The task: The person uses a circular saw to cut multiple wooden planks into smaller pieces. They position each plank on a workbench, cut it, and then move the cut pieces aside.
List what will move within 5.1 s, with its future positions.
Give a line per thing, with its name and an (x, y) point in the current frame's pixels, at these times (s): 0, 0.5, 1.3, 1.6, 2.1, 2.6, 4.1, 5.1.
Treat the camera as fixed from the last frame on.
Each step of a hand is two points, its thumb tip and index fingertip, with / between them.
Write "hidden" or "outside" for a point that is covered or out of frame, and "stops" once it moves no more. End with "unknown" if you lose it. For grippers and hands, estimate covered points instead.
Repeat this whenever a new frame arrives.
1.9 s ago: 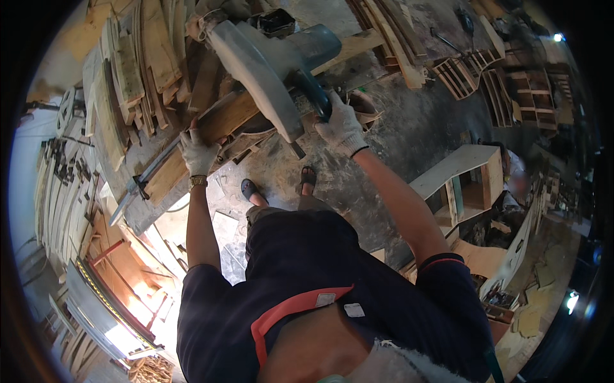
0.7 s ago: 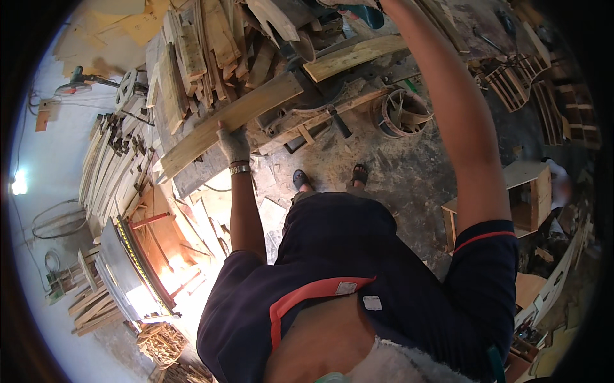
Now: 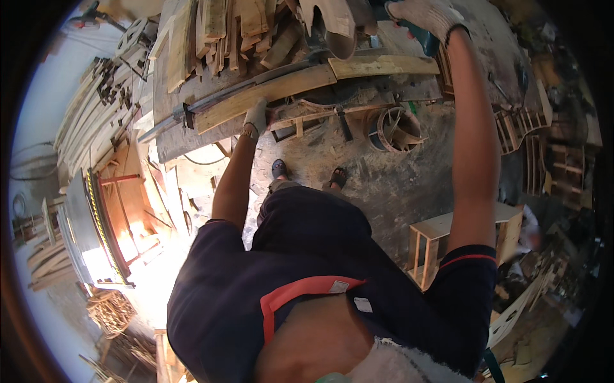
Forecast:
teal miter saw: (347, 19) (354, 15) (358, 56) (357, 56) (345, 11) (341, 5) (349, 10) (354, 47)
tan wooden plank: (264, 94) (267, 94) (264, 99) (262, 97) (273, 124) (342, 179) hidden (461, 45)
yellowish wooden plank: (384, 65) (384, 65) (384, 65) (384, 65) (384, 65) (384, 65) (258, 98) (259, 96)
left hand: (267, 93)/(274, 108) (266, 105)/(267, 89) (265, 105)/(259, 94) (263, 106)/(260, 92) (275, 136)/(273, 119) (350, 147)/(351, 132) (271, 104)/(266, 90) (284, 100)/(269, 71)
right hand: (393, 9)/(402, 5) (394, 10)/(393, 2) (384, 104)/(393, 84) (380, 103)/(389, 87) (421, 11)/(413, 10) (403, 209)/(395, 211) (389, 0)/outside (391, 92)/(396, 81)

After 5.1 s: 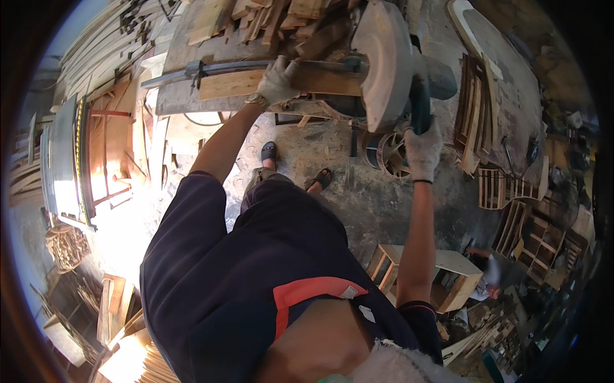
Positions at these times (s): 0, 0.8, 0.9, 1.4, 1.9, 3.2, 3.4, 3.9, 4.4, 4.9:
teal miter saw: (395, 69) (383, 76) (385, 72) (408, 27) (428, 36) stops
yellowish wooden plank: (283, 82) (287, 81) (287, 80) (272, 139) (243, 169) (525, 155) (477, 104) stops
small wood offcut: hidden hidden hidden (379, 95) (352, 92) hidden hidden hidden hidden hidden
left hand: (303, 92)/(299, 57) (300, 91)/(299, 56) (298, 92)/(297, 54) (269, 147)/(264, 118) (241, 186)/(223, 165) (290, 182)/(288, 162) (276, 181)/(270, 165) (303, 183)/(303, 177) (371, 212)/(372, 207) (408, 231)/(409, 225)
right hand: (413, 128)/(421, 119) (388, 135)/(400, 129) (392, 133)/(404, 125) (465, 44)/(453, 47) (348, 98)/(352, 104) (510, 197)/(508, 205) (433, 164)/(434, 167) (359, 219)/(358, 218) (289, 254)/(284, 252) (356, 248)/(353, 246)

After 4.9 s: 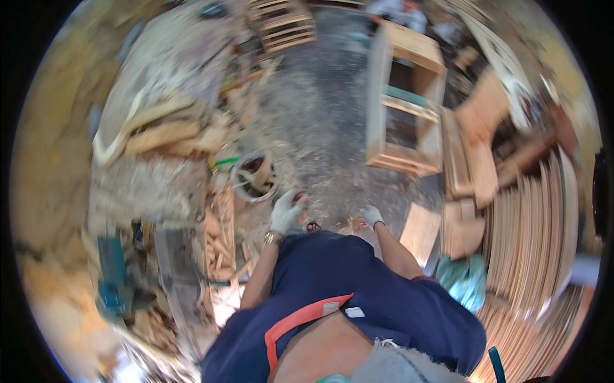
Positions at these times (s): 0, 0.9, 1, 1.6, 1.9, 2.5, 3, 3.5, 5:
tan wooden plank: (158, 112) (158, 112) (151, 113) (160, 105) (171, 65) (188, 48) stops
yellowish wooden plank: (163, 136) (163, 136) (163, 136) (163, 136) (157, 140) (167, 119) (179, 96) (175, 61) hidden
wide pale wooden plank: (197, 136) (197, 136) (197, 136) (197, 136) (197, 136) (197, 136) (176, 129) (175, 128) (176, 115)
dark weathered plank: hidden hidden hidden (148, 76) (159, 47) (164, 33) (164, 33) (164, 33) hidden
left hand: (306, 197)/(301, 191) (223, 181)/(220, 183) (221, 188)/(218, 191) (211, 147)/(199, 166) (196, 129)/(179, 153) (205, 120)/(188, 141) (202, 121)/(192, 141) (206, 138)/(202, 161) (227, 305)/(231, 304)
right hand: (360, 210)/(359, 212) (196, 115)/(199, 99) (180, 117)/(182, 100) (201, 116)/(197, 103) (207, 78)/(206, 66) (202, 113)/(208, 115) (203, 90)/(209, 90) (210, 71)/(212, 69) (313, 174)/(308, 170)

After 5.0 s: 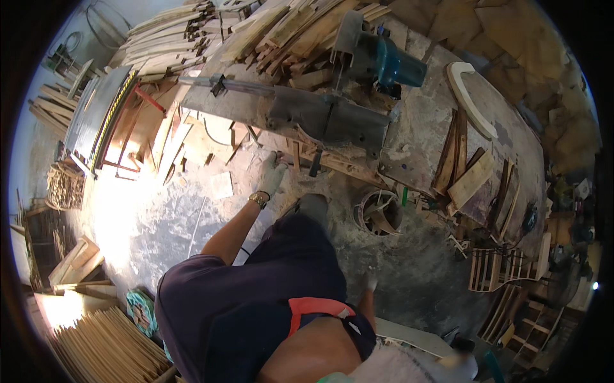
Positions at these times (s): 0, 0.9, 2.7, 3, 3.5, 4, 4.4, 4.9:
long wooden plank: hidden (310, 25) (234, 92) (233, 170) (325, 194) (319, 191) (362, 128) (330, 132)
left hand: (285, 157)/(283, 159) (301, 66)/(292, 58) (192, 188)/(183, 177) (209, 185)/(212, 157) (237, 167)/(244, 142) (238, 156)/(223, 127) (262, 186)/(259, 144) (275, 131)/(274, 98)
right hand: (365, 269)/(369, 264) (298, 219)/(306, 218) (252, 149)/(256, 141) (247, 185)/(255, 177) (271, 181)/(289, 169) (270, 175)/(284, 164) (325, 146)/(347, 147) (382, 157)/(376, 156)

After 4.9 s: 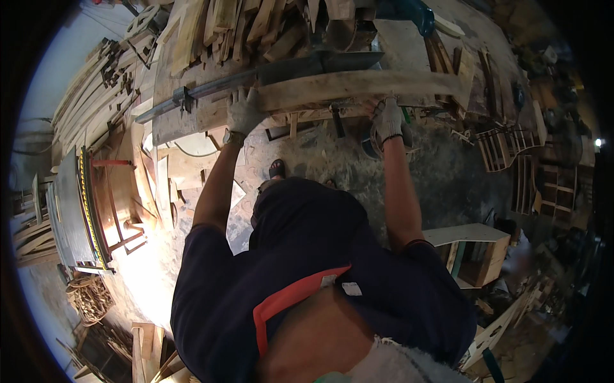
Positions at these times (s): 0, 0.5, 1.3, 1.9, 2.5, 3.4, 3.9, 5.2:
teal miter saw: (360, 14) (360, 14) (360, 26) (349, 58) (342, 65) (347, 12) (352, 8) (352, 8)
long wooden plank: (331, 88) (318, 79) (297, 84) (277, 92) (273, 90) (281, 94) (267, 132) (447, 71)
left hand: (272, 113)/(254, 81) (272, 99)/(250, 74) (282, 98)/(270, 62) (276, 100)/(266, 66) (272, 103)/(262, 68) (265, 129)/(257, 109) (277, 136)/(283, 124) (248, 171)/(259, 167)
right hand: (390, 92)/(382, 92) (435, 11)/(440, 2) (396, 48)/(402, 41) (373, 110)/(387, 93) (363, 117)/(378, 102) (415, 13)/(399, 18) (334, 157)/(343, 156) (432, 92)/(430, 98)

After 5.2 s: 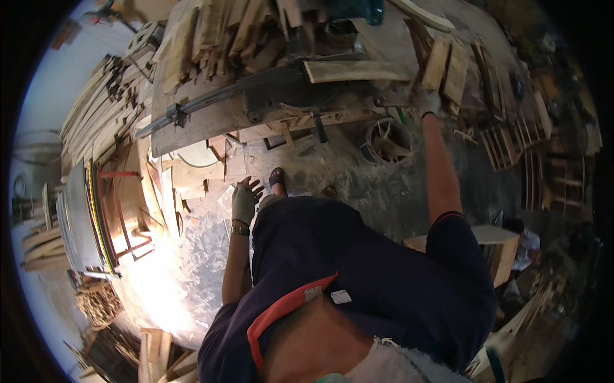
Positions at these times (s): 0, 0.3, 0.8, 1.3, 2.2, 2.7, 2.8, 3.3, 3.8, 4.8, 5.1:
long wooden plank: (436, 63) (436, 63) (436, 63) (436, 63) (436, 63) (436, 63) (436, 63) (436, 63) (445, 63) (469, 102) (464, 106)
short pale wooden plank: (357, 71) (351, 70) (268, 104) (209, 109) (190, 39) hidden hidden hidden hidden hidden hidden
wide pale wooden plank: (457, 75) (457, 75) (457, 75) (457, 75) (457, 75) (457, 75) (457, 75) (457, 75) (457, 75) (477, 106) (471, 108)
narrow wooden slat: hidden hidden hidden hidden hidden hidden hidden hidden (422, 42) (429, 65) (438, 73)
left hand: (240, 180)/(251, 175) (236, 195)/(243, 190) (255, 148)/(238, 116) (228, 168)/(205, 148) (258, 139)/(257, 134) (367, 164)/(367, 158) (380, 167)/(379, 158) (404, 87)/(389, 74) (420, 76)/(406, 81) (438, 89)/(423, 74) (440, 105)/(428, 81)
right hand: (421, 90)/(420, 96) (346, 74)/(338, 79) (257, 136)/(254, 142) (348, 186)/(345, 188) (338, 234)/(339, 236) (375, 236)/(370, 235) (371, 244)/(366, 244) (388, 251)/(383, 252) (452, 149)/(447, 153) (471, 141)/(461, 140) (457, 143)/(451, 142)

